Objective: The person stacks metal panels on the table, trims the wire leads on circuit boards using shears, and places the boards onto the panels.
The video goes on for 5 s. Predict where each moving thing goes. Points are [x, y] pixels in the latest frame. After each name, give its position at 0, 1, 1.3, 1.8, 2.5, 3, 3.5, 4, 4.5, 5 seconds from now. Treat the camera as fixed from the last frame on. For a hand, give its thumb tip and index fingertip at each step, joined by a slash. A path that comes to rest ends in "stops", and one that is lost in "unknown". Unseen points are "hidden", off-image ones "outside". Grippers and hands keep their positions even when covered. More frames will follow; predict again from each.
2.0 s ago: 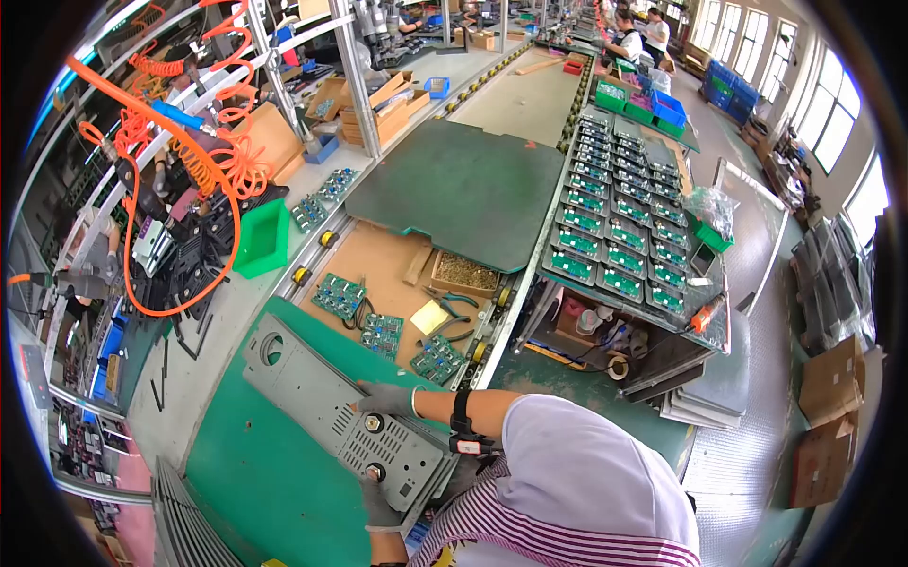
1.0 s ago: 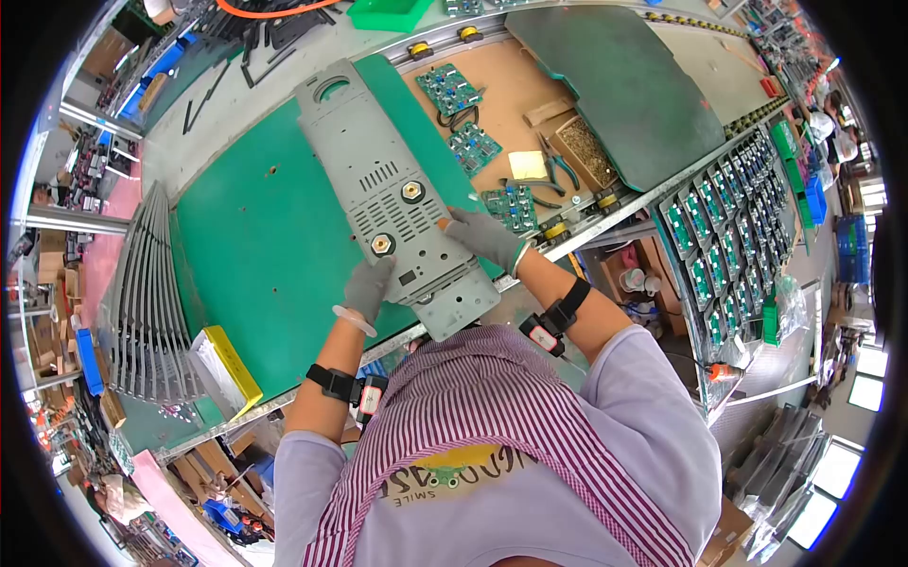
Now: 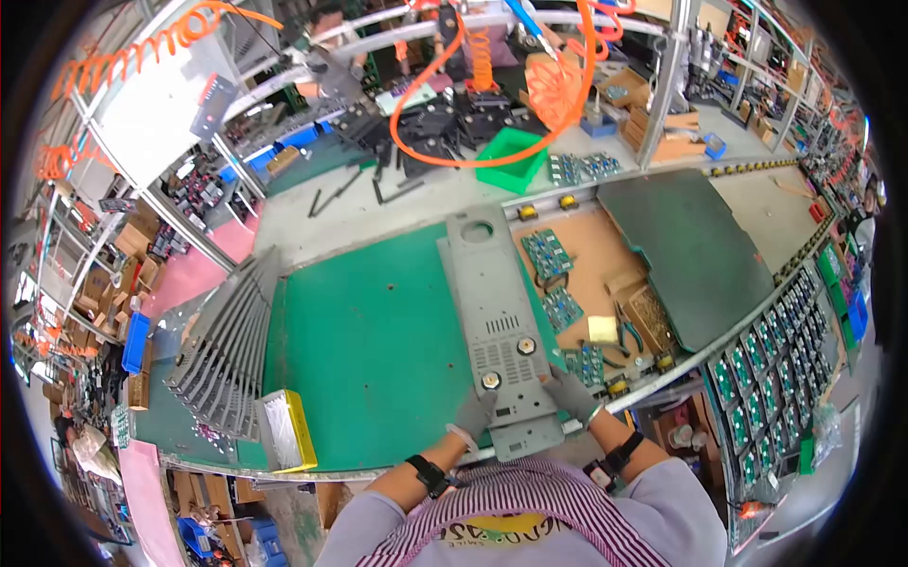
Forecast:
stack of gray metal panels: [501, 326] [491, 315] [490, 312] [482, 301] [500, 289] stops
stack of gray metal panels: [210, 329] [210, 329] [210, 329] [210, 329] [210, 329] [210, 329] [211, 326] [221, 330] [212, 319] [358, 332]
left hand: [494, 394]/[478, 381] [480, 359]/[466, 365] [481, 353]/[467, 357] [474, 338]/[466, 334] [493, 327]/[486, 328] [327, 336]/[316, 330] [158, 364]/[168, 372] [177, 343]/[191, 351] [165, 332]/[182, 329] [309, 379]/[320, 359]
right hand: [544, 377]/[547, 365] [534, 340]/[536, 334] [532, 332]/[537, 328] [524, 320]/[529, 311] [539, 316]/[539, 312] [569, 269]/[561, 264] [284, 290]/[287, 293] [205, 323]/[225, 333] [198, 314]/[221, 317] [348, 344]/[365, 320]

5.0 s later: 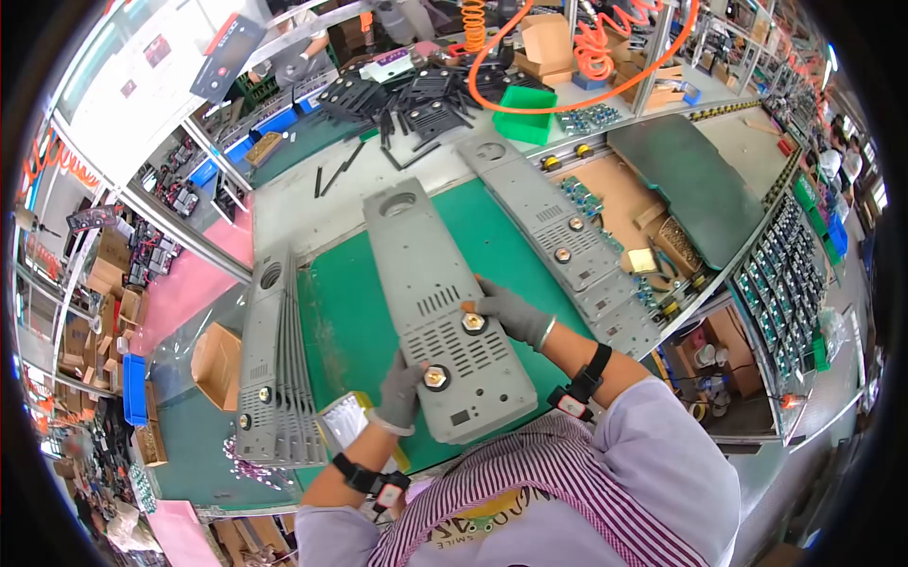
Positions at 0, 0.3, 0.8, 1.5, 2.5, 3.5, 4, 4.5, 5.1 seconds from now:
stack of gray metal panels: [440, 301] [511, 314] [521, 317] [509, 306] [497, 277] [514, 255] stops
stack of gray metal panels: [272, 371] [272, 371] [272, 371] [272, 371] [272, 371] [272, 371] [267, 373] [270, 372] [273, 339]
left hand: [426, 362]/[423, 337] [529, 366]/[517, 349] [535, 370]/[541, 369] [514, 359]/[514, 359] [486, 320]/[486, 316] [462, 297]/[454, 291] [236, 395]/[242, 404] [244, 375]/[258, 385] [239, 354]/[253, 361]
right hand: [466, 308]/[462, 281] [548, 318]/[552, 295] [595, 359]/[593, 338] [581, 330]/[580, 327] [554, 280]/[556, 279] [609, 233]/[605, 238] [399, 284]/[397, 279] [269, 364]/[288, 372] [283, 344]/[296, 333]

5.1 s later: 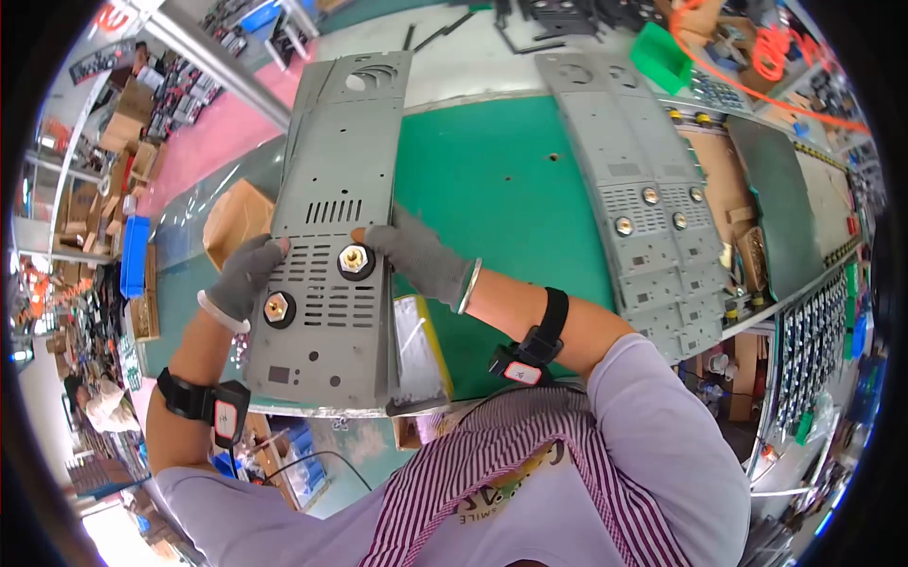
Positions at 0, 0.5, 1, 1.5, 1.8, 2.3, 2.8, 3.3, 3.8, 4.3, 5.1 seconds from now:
stack of gray metal panels: [335, 220] [552, 261] [564, 265] [551, 235] [551, 242] [534, 220] [532, 197] [550, 192] stops
pair of gray metal panels: hidden [316, 254] [316, 254] [316, 254] [316, 254] [316, 254] [316, 254] [316, 254] [322, 255] [315, 242] [472, 272]
left hand: [283, 239]/[300, 248] [547, 306]/[527, 294] [555, 335]/[555, 336] [537, 296]/[538, 295] [533, 303]/[537, 306] [519, 269]/[511, 273] [516, 220]/[511, 234] [523, 225]/[524, 213] [297, 282]/[291, 285] [287, 257]/[290, 256] [454, 294]/[456, 287]
right hand: [357, 232]/[371, 216] [607, 289]/[597, 265] [614, 322]/[616, 295] [606, 274]/[608, 249] [603, 277]/[606, 253] [589, 243]/[589, 228] [582, 223]/[585, 210] [587, 265]/[590, 251] [600, 310]/[608, 280] [444, 377]/[457, 341] [634, 375]/[629, 353]

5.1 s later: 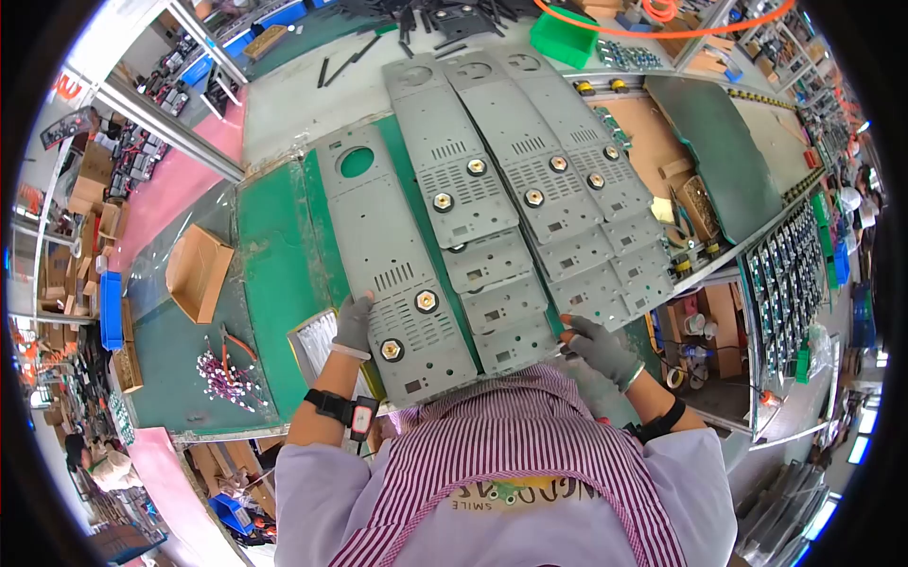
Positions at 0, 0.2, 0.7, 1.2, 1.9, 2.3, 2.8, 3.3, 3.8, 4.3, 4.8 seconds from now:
pair of gray metal panels: [390, 269] [401, 274] [395, 260] [382, 247] [397, 249] stops
small green circuit board: hidden hidden hidden hidden [675, 244] [657, 241] [708, 231] [669, 262] [699, 296] [701, 286] [697, 309]
small green circuit board: hidden hidden hidden hidden [686, 244] [669, 236] [724, 235] [687, 279] [706, 327] [714, 315] [720, 306]
left hand: [372, 291]/[377, 286] [381, 297]/[380, 297] [363, 271]/[362, 278] [364, 267]/[359, 269] [583, 323]/[577, 311] [640, 302]/[636, 292] [694, 242]/[681, 238] [688, 282]/[677, 268] [697, 297]/[692, 301] [701, 284]/[700, 287] [699, 284]/[706, 284]
right hand: [566, 340]/[562, 320] [579, 360]/[575, 342] [586, 367]/[576, 345] [604, 378]/[602, 356] [698, 265]/[693, 258] [662, 242]/[673, 233] [722, 235]/[702, 207] [680, 297]/[677, 263] [710, 317]/[695, 305] [715, 296]/[697, 292] [713, 282]/[690, 285]

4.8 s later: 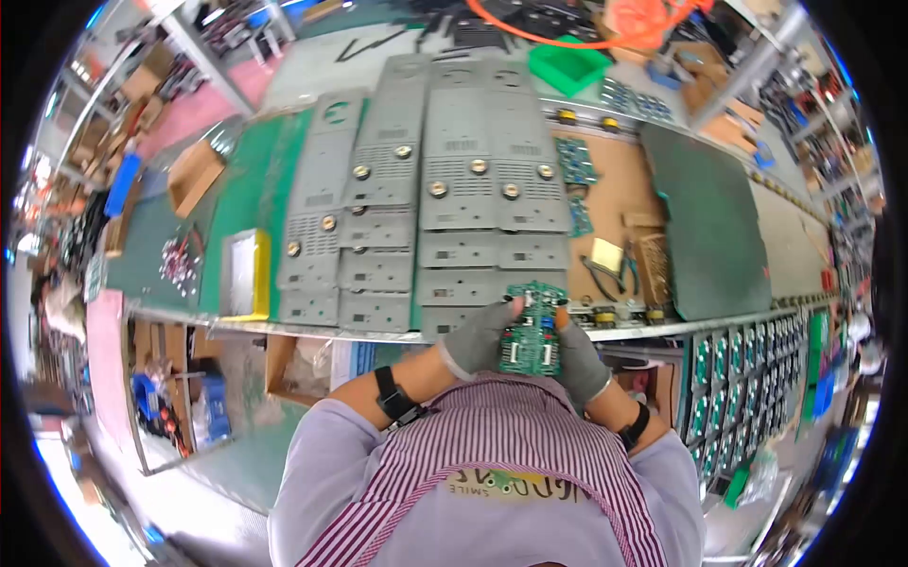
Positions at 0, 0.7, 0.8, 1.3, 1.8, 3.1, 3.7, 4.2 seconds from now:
small green circuit board: [522, 329] [293, 261] [302, 267] stops
small green circuit board: [543, 333] [498, 325] [490, 329] [477, 330] [419, 327] [305, 307] stops
left hand: [521, 296]/[552, 309] [296, 270]/[295, 257] [302, 275]/[304, 261] [307, 284]/[308, 260] [380, 344]/[396, 329] [299, 323]/[301, 308] [401, 324]/[410, 306] [528, 346]/[536, 327]
right hand: [560, 309]/[535, 305] [507, 302]/[484, 308] [498, 306]/[478, 311] [480, 308]/[464, 313] [406, 324]/[411, 313] [473, 339]/[467, 328] [605, 248]/[601, 245] [586, 206]/[592, 211]

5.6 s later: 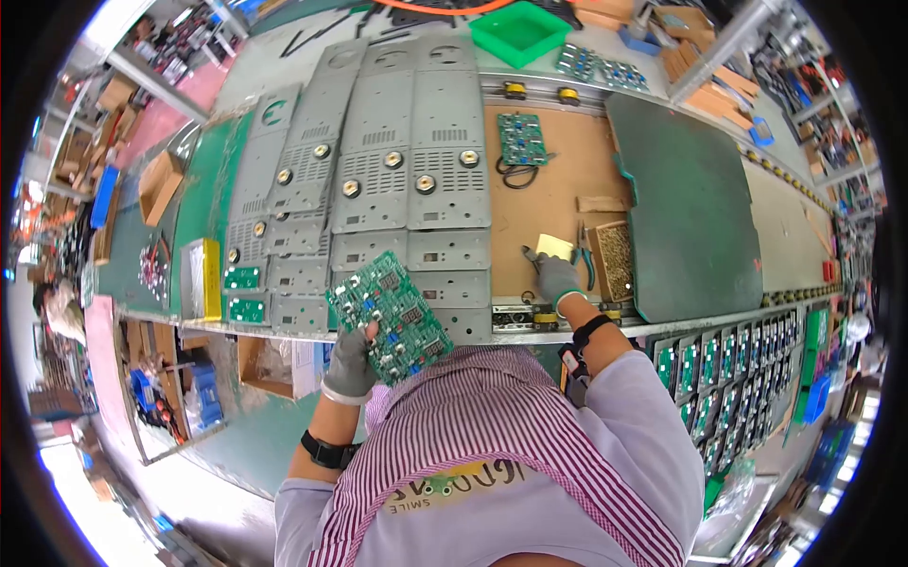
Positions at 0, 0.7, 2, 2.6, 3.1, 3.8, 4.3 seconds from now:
large green circuit board sheet: [389, 318] [317, 273] [325, 278] [338, 278] [348, 280] [407, 273] [421, 273]
dark-handled shears: [535, 261] [433, 281] [407, 262] [363, 276] [378, 264] [618, 349] [603, 359]
left hand: [377, 327]/[384, 299] [309, 301]/[304, 269] [322, 311]/[309, 285] [339, 307]/[327, 274] [354, 315]/[336, 286] [394, 283]/[410, 258] [408, 286]/[417, 256]
right hand: [541, 275]/[546, 260] [468, 316]/[450, 275] [442, 290]/[426, 252] [410, 306]/[383, 271] [420, 306]/[397, 275] [615, 373]/[622, 342] [608, 381]/[613, 356]

